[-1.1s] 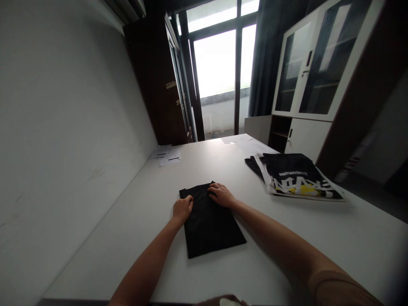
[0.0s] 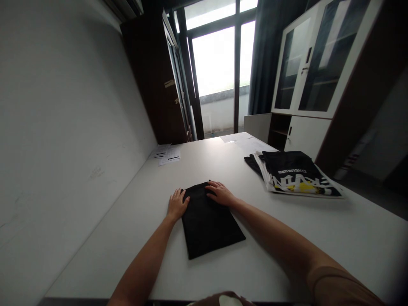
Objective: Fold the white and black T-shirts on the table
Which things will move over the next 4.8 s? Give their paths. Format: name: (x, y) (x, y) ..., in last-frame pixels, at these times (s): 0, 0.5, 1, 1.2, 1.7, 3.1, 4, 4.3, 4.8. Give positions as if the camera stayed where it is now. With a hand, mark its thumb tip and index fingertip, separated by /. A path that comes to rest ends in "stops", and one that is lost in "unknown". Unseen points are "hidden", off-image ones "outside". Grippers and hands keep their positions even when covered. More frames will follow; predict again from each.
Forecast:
plain black T-shirt: (209, 221) (209, 220) (208, 219) (209, 219) (207, 218) (263, 168) (285, 173) (289, 174) (295, 176)
left hand: (188, 197)/(186, 191) (195, 205)/(194, 194) (189, 200)/(186, 191) (195, 204)/(194, 194) (188, 201)/(184, 192) (190, 200)/(188, 192) (190, 201)/(190, 195) (191, 202)/(191, 196) (195, 201)/(194, 195)
right hand: (208, 195)/(205, 188) (207, 197)/(204, 188) (207, 196)/(205, 187) (207, 195)/(206, 187) (213, 191)/(216, 188) (259, 143)/(256, 138) (298, 160)/(298, 155) (299, 162)/(304, 157) (252, 175)/(252, 168)

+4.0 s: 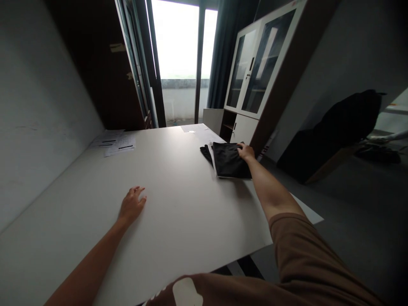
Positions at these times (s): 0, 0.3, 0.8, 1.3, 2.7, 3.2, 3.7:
left hand: (144, 196)/(145, 189) (145, 196)/(146, 190) (150, 195)/(150, 188) (157, 199)/(156, 185) (177, 260)/(179, 248) outside unknown
right hand: (239, 150)/(239, 145) (240, 151)/(243, 147) (206, 163)/(206, 157) (171, 199)/(168, 185) (119, 200)/(114, 195) unknown

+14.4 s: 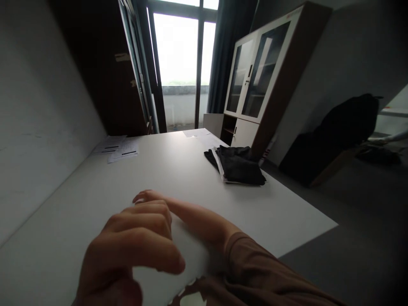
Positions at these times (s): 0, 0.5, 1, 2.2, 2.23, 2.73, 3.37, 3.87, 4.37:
plain black T-shirt: (241, 166) (241, 166) (243, 165) (169, 212) (170, 212) (175, 228) (139, 227) (23, 251) (28, 248)
left hand: (146, 298)/(182, 274) (198, 207)/(201, 209) (164, 196)/(167, 197) (157, 194)/(158, 190) (160, 195)/(161, 190) (191, 233)/(190, 234) (148, 195)/(151, 200) (67, 230)/(68, 230) unknown
right hand: (140, 199)/(137, 200) (212, 163)/(215, 158) (223, 158)/(225, 158) (175, 182)/(176, 185) (178, 180)/(178, 182) (171, 189)/(169, 184) (181, 181)/(178, 183) (179, 181)/(178, 183) (223, 156)/(227, 155)

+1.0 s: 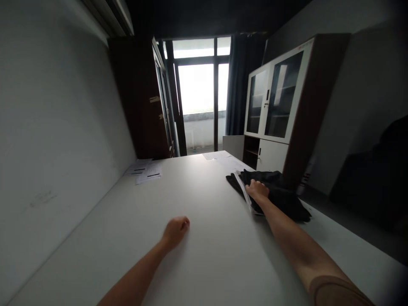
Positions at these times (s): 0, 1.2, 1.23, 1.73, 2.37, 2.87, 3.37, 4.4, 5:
plain black T-shirt: (276, 196) (193, 246) (194, 247) (202, 270) (169, 264) (73, 268) (72, 276) outside outside
black T-shirt with white and yellow print: hidden (275, 195) (275, 195) (275, 195) (275, 195) (275, 195) (277, 194) (186, 236) (179, 233)
left hand: (186, 225)/(189, 226) (179, 221)/(180, 217) (182, 224)/(182, 218) (218, 279)/(216, 281) (170, 223)/(172, 228) (99, 250)/(99, 250) unknown
right hand: (249, 186)/(252, 186) (198, 210)/(198, 213) (200, 207)/(200, 210) (193, 218)/(191, 212) (203, 209)/(200, 211) (201, 209)/(199, 211) (249, 183)/(254, 183) (193, 246)/(191, 247) (243, 187)/(243, 185)

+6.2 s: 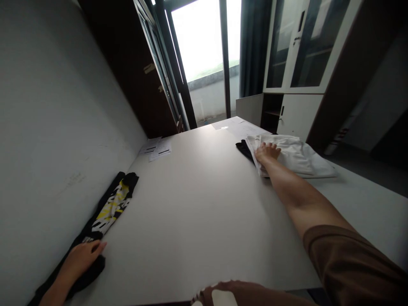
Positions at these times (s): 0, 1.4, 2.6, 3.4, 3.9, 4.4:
white T-shirt: hidden (178, 216) (180, 201) (178, 215) hidden hidden
left hand: (106, 242)/(102, 250) (177, 199)/(177, 193) (171, 200)/(172, 205) (157, 190)/(164, 201) (153, 189)/(163, 196) (148, 188)/(156, 193)

